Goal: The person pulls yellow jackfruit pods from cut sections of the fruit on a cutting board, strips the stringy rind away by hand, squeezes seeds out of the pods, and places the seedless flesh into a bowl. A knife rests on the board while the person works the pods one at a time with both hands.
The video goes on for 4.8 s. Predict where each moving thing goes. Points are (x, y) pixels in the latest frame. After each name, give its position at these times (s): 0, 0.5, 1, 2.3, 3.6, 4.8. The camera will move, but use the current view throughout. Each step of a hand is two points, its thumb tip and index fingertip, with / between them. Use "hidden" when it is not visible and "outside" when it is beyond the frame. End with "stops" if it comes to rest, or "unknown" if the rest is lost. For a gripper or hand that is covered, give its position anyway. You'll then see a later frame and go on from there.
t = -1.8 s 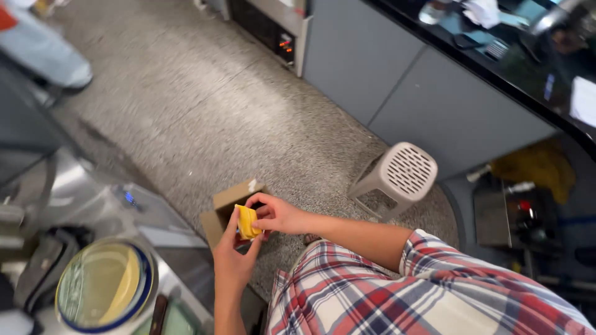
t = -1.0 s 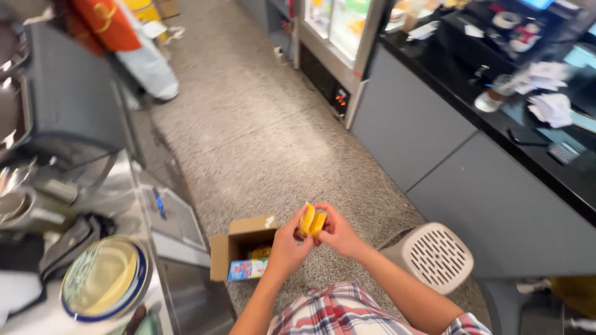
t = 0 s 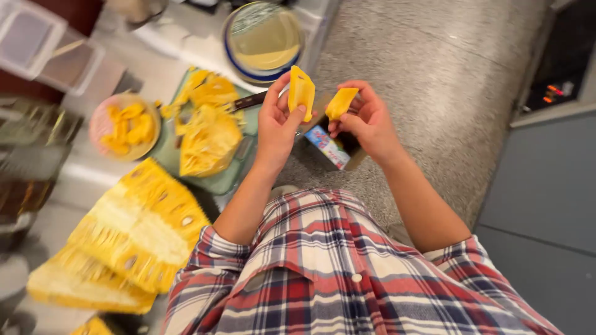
yellow jackfruit pod: (301, 92) (209, 72) (191, 57) (207, 29) (256, 20) (204, 42)
small yellow jackfruit piece: (341, 102) (242, 70) (219, 30) (239, 17) hidden hidden
left hand: (304, 107)/(290, 72) (223, 69)/(225, 68) (213, 44)/(209, 47) (219, 31)/(203, 23) (261, 32)/(241, 4) (214, 41)/(189, 35)
right hand: (344, 117)/(342, 89) (245, 74)/(238, 61) (228, 41)/(223, 26) (231, 21)/(221, 6) (276, 34)/(278, 30) (267, 26)/(263, 22)

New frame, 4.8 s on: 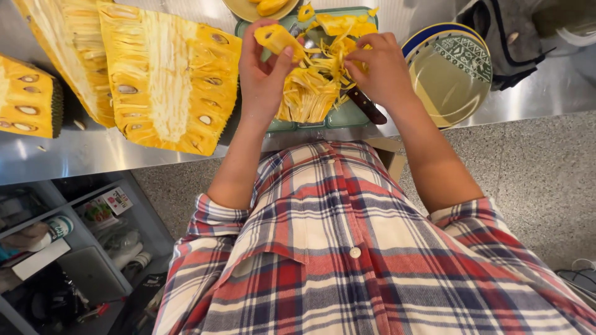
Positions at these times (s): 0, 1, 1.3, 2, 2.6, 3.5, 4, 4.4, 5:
yellow jackfruit pod: (279, 42) (304, 45) (313, 56) (326, 51) (320, 49) (315, 62) (296, 44) (302, 48) (298, 52)
left hand: (289, 50)/(271, 23) (301, 67)/(279, 9) (315, 71)/(309, 27) (317, 75)/(326, 51) (315, 67)/(308, 61) (305, 60)/(307, 57) (289, 50)/(298, 40) (291, 54)/(303, 34) (304, 58)/(302, 23)
right hand: (349, 66)/(350, 60) (320, 67)/(318, 48) (329, 73)/(328, 54) (334, 58)/(319, 43) (325, 58)/(313, 52) (340, 36)/(341, 24) (355, 56)/(355, 47) (311, 71)/(317, 44) (315, 70)/(312, 49)

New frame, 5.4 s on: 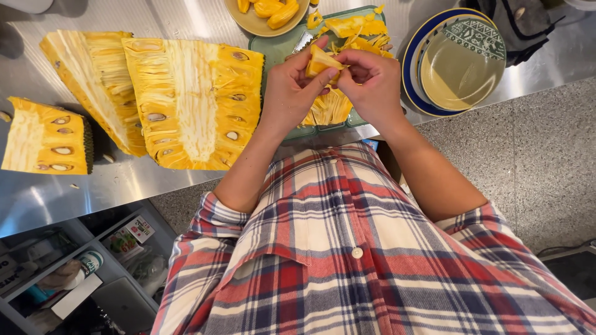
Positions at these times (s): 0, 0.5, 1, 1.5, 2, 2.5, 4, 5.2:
yellow jackfruit pod: (322, 63) (316, 62) (311, 56) (301, 73) (296, 80) (295, 95) (218, 197) (196, 90)
thin pale jackfruit strands: hidden (335, 55) (358, 53) (343, 84) (336, 70) (336, 64) (229, 175) (294, 23)
left hand: (333, 71)/(327, 38) (329, 72)/(323, 37) (315, 58)/(312, 50) (303, 65)/(302, 63) (313, 93)/(307, 68) (301, 94)/(296, 89) (220, 191)/(217, 184) (183, 90)/(176, 73)
right hand: (338, 70)/(334, 62) (339, 71)/(339, 66) (337, 63)/(338, 51) (323, 82)/(326, 72) (318, 85)/(321, 74) (318, 76)/(321, 73) (227, 185)/(222, 176) (273, 40)/(277, 36)

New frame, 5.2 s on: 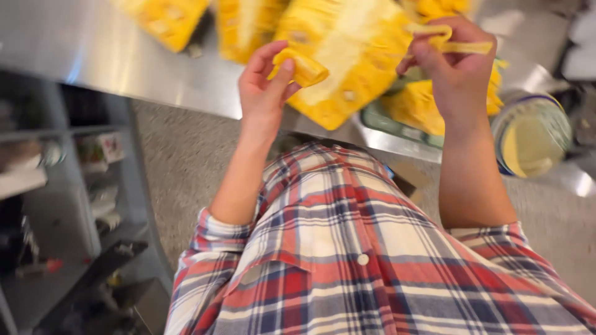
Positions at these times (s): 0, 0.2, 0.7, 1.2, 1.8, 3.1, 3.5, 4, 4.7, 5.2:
yellow jackfruit pod: (300, 67) (329, 41) (370, 39) (393, 39) (387, 54) (353, 5) outside outside hidden hidden
stringy jackfruit section: (416, 105) (416, 105) (416, 105) (416, 105) (416, 105) (416, 105) (416, 105) (416, 105) (352, 71) (345, 66)
thin pale jackfruit strands: (449, 41) (477, 34) (416, 49) hidden hidden hidden hidden hidden hidden hidden
yellow strip of jackfruit flesh: hidden hidden hidden hidden hidden (448, 40) (514, 219) hidden hidden hidden
left hand: (289, 62)/(284, 41) (324, 46)/(320, 22) (369, 52)/(364, 20) (386, 57)/(386, 23) (379, 52)/(383, 45) (350, 10)/outside outside outside (315, 84)/(345, 36) (324, 73)/(338, 27)
right hand: (416, 49)/(420, 46) (452, 33)/(457, 29) (418, 51)/(428, 41) (406, 44)/(421, 33) (399, 53)/(408, 51) (444, 66)/(449, 63) (557, 220)/(534, 218) outside/(590, 208) (368, 98)/(385, 54) (356, 100)/(385, 57)

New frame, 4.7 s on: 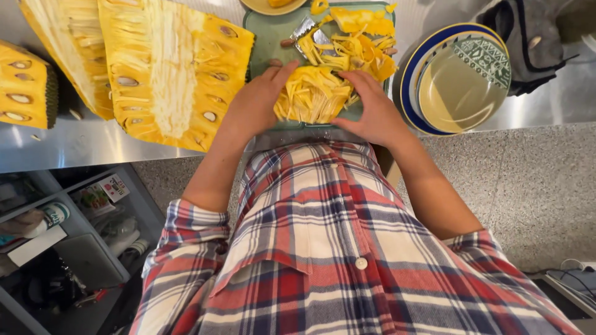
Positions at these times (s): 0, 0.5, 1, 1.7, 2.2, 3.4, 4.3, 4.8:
stringy jackfruit section: (313, 95) (304, 91) (313, 89) (322, 91) (326, 92) (330, 79) (322, 95) (322, 95)
fibrous jackfruit chunk: hidden hidden hidden hidden (361, 92) (421, 77) (368, 69) (360, 68)
left hand: (276, 116)/(295, 63) (281, 106)/(284, 54) (291, 82)/(275, 49) (328, 123)/(326, 78) (312, 124)/(313, 85) (326, 111)/(317, 73) (352, 76)/(360, 42) (342, 83)/(342, 54)
right hand: (335, 123)/(344, 73) (326, 122)/(348, 72) (331, 100)/(341, 86) (349, 93)/(357, 76) (355, 95)/(358, 81) (427, 79)/(443, 62) (366, 72)/(371, 51) (356, 79)/(364, 54)

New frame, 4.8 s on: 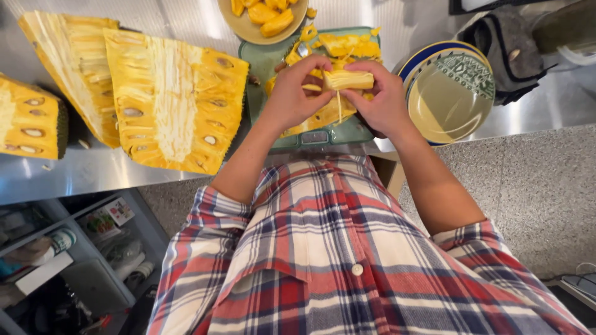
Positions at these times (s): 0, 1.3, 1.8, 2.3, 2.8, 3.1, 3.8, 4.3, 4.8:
fibrous jackfruit chunk: (346, 82) (348, 84) (337, 90) (337, 95) (342, 94) (338, 93) (316, 75) (312, 75) (301, 72)
yellow jackfruit pod: hidden hidden hidden hidden (353, 93) (349, 93) (373, 63) (373, 56) (341, 86)
left hand: (331, 97)/(328, 71) (333, 103)/(334, 63) (322, 83)/(327, 63) (325, 105)/(323, 62) (331, 101)/(335, 59) (331, 97)/(333, 63) (313, 89)/(305, 57) (305, 84)/(296, 57) (330, 89)/(330, 72)
right hand: (344, 93)/(348, 69) (349, 97)/(352, 85) (345, 117)/(342, 105) (334, 108)/(344, 81) (342, 105)/(345, 85) (340, 103)/(342, 87) (383, 63)/(380, 56) (384, 61)/(378, 55) (329, 101)/(340, 89)

